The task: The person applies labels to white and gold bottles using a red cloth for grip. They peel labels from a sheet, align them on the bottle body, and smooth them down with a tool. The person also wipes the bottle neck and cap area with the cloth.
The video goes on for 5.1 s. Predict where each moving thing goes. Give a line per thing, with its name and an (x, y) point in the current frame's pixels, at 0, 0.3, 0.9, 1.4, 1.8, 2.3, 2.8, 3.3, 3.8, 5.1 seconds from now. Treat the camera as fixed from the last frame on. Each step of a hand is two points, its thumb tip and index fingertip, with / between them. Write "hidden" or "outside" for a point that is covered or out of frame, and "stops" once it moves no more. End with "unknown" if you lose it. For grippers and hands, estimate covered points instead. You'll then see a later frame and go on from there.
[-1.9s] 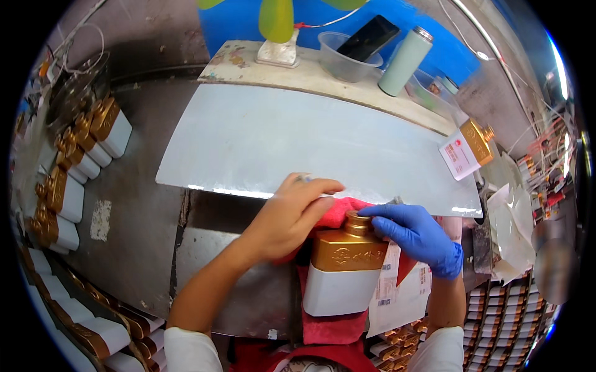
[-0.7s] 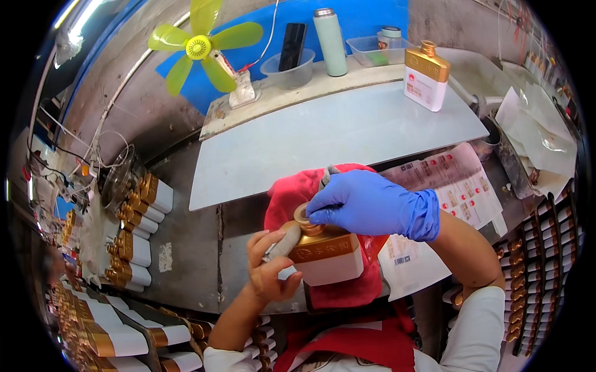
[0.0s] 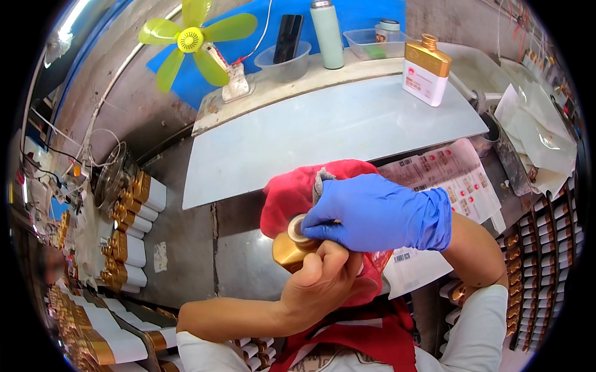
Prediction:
white and gold bottle: (303, 251) (298, 247) (317, 232) (325, 229) (319, 232) (311, 234) (311, 234) (315, 226) stops
red plastic scraper: (380, 259) (377, 248) (360, 208) (439, 213) (469, 214) (491, 215) (492, 204) (470, 235) (394, 306) hidden
left hand: (361, 279)/(340, 244) (363, 265)/(334, 229) (320, 272)/(303, 239) (328, 272)/(288, 236) (317, 272)/(281, 240) (311, 269)/(273, 239) (311, 271)/(276, 240) (339, 290)/(302, 253) (328, 286)/(321, 278) (258, 244)/(260, 235)
right hand: (317, 233)/(312, 234) (318, 228)/(309, 224) (307, 180)/(308, 180) (366, 241)/(360, 219) (364, 243)/(361, 220) (482, 190)/(492, 183) (493, 175)/(496, 175) (418, 251)/(418, 247) (363, 294)/(361, 255) (346, 284)/(345, 278)

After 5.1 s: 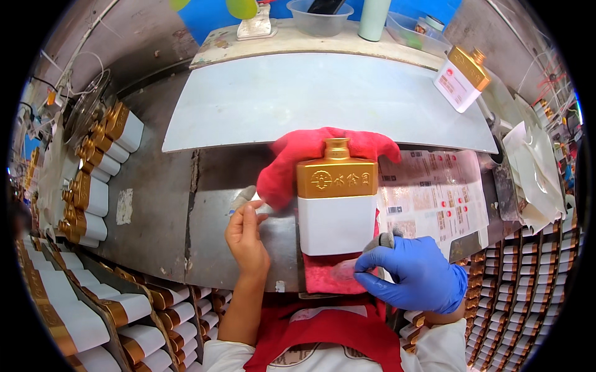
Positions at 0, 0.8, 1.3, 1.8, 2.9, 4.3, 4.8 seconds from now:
red plastic scraper: hidden (386, 260) (378, 265) (371, 269) (396, 251) (356, 227) (356, 227)
clear label with red logo: (346, 271) (339, 227) (334, 224) stops
left hand: (252, 209)/(255, 197) (324, 221)/(290, 181) (329, 220)/(289, 178) (320, 214)/(287, 172) (285, 209)/(280, 176) (336, 257)/(295, 199) (337, 258)/(295, 199)
right hand: (365, 275)/(365, 267) (372, 220)/(383, 194) (351, 234)/(370, 199) (353, 229)/(367, 199) (409, 198)/(391, 196) (358, 240)/(369, 213) (357, 239)/(367, 212)

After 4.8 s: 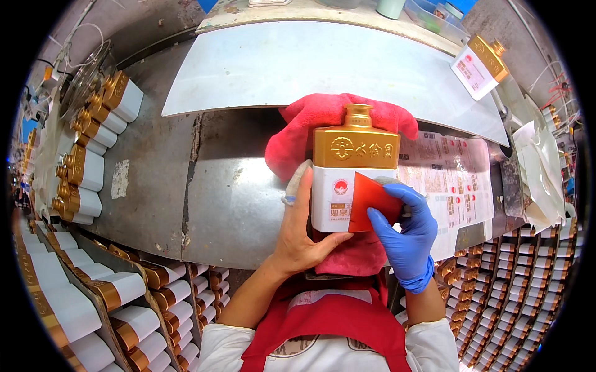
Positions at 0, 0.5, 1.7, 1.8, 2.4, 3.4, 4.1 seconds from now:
red plastic scraper: (372, 204) (401, 241) (382, 236) (382, 236) (382, 233) (390, 237) (416, 203)
left hand: (347, 236)/(308, 169) (335, 204)/(349, 173) (337, 212)/(356, 184) (338, 213)/(356, 183) (340, 207)/(348, 166) (332, 206)/(328, 155) (327, 207)/(309, 149)
right hand: (371, 216)/(385, 188) (391, 202)/(398, 177) (362, 214)/(387, 170) (362, 214)/(386, 170) (365, 209)/(388, 170) (373, 209)/(392, 168) (433, 192)/(421, 177)

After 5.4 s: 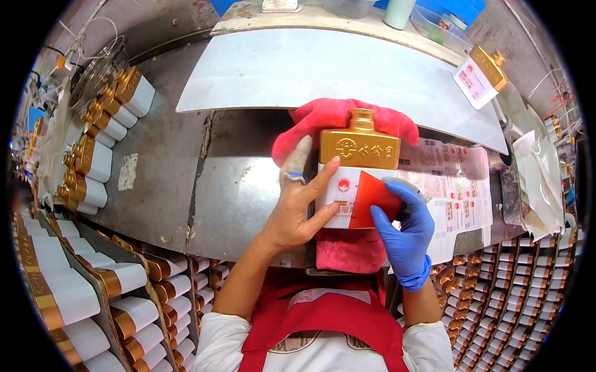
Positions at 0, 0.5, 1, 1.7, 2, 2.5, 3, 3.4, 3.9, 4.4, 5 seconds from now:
white and gold bottle: (358, 172) (357, 171) (358, 172) (359, 172) (359, 172) (350, 176) (358, 183) (482, 123) (461, 63) stops
red plastic scraper: (372, 200) (381, 203) (407, 187) (373, 235) (347, 194) (380, 178) (412, 162) (519, 142) (491, 81) (498, 186) (478, 222)
left hand: (335, 208)/(335, 163) (331, 206)/(333, 163) (327, 206)/(325, 158) (304, 216)/(298, 165) (313, 225)/(306, 166) (325, 255)/(295, 171) (328, 225)/(313, 172) (320, 196)/(306, 145) (195, 162)/(179, 133) (142, 97)/(130, 84) (133, 84)/(128, 79)
right hand: (374, 213)/(387, 186) (381, 206)/(394, 182) (394, 189)/(407, 169) (384, 254)/(377, 252) (352, 221)/(345, 212) (391, 231)/(389, 211) (376, 134)/(375, 136) (502, 93)/(501, 95) (480, 47)/(479, 47) (502, 152)/(501, 150) (478, 193)/(480, 189)

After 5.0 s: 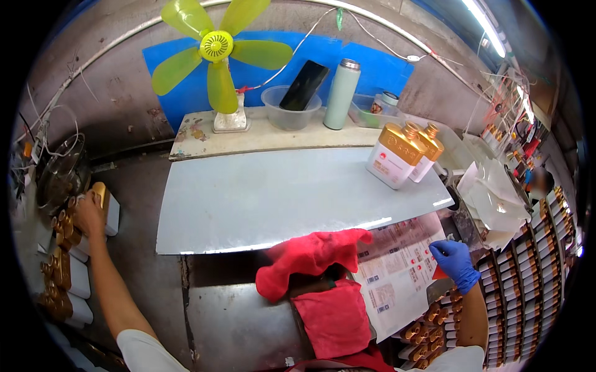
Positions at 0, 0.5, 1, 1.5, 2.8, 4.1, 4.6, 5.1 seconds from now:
white and gold bottle: (104, 210) (172, 310) (338, 288) (328, 291) stops
red plastic scraper: (440, 272) (423, 291) (374, 315) (368, 320) hidden hidden (367, 318) (377, 306)
clear label with barcode: hidden hidden hidden hidden (391, 304) hidden (337, 309) (340, 309)
left hand: (97, 199)/(91, 193) (146, 292)/(141, 291) (335, 264)/(334, 246) (323, 312)/(290, 279) (319, 314)/(282, 281) (321, 308)/(293, 275) (337, 310)/(298, 275) (327, 307)/(291, 276)
right hand: (432, 250)/(434, 246) (413, 270)/(413, 266) (351, 299)/(353, 270) (348, 299)/(341, 279) (403, 317)/(397, 302) (403, 332)/(408, 329) (353, 295)/(358, 292) (361, 283)/(363, 268)

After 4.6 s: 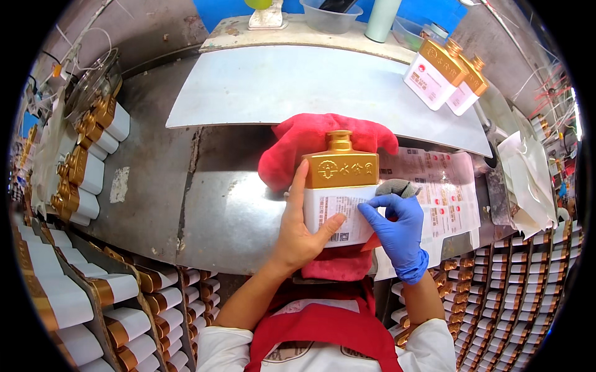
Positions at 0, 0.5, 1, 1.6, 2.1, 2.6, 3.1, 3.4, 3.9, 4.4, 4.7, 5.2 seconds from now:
red plastic scraper: (372, 242) (387, 233) (381, 233) (374, 234) (373, 250) (377, 249) (388, 251) (375, 245) (379, 245) (379, 250) hidden hidden
left hand: (340, 217)/(305, 163) (330, 212)/(297, 163) (323, 205)/(292, 160) (320, 196)/(288, 159) (334, 210)/(294, 160) (322, 202)/(289, 158) (329, 206)/(291, 158) (334, 201)/(293, 156) (337, 217)/(294, 156) (332, 223)/(294, 161) stops
right hand: (363, 208)/(370, 205) (376, 198)/(382, 181) (353, 228)/(372, 185) (354, 200)/(368, 173) (351, 220)/(370, 177) (356, 213)/(369, 180) (365, 214)/(370, 180) (355, 205)/(361, 179) (360, 201)/(362, 179) (356, 215)/(363, 185) (350, 222)/(361, 185) (349, 221)/(358, 183)

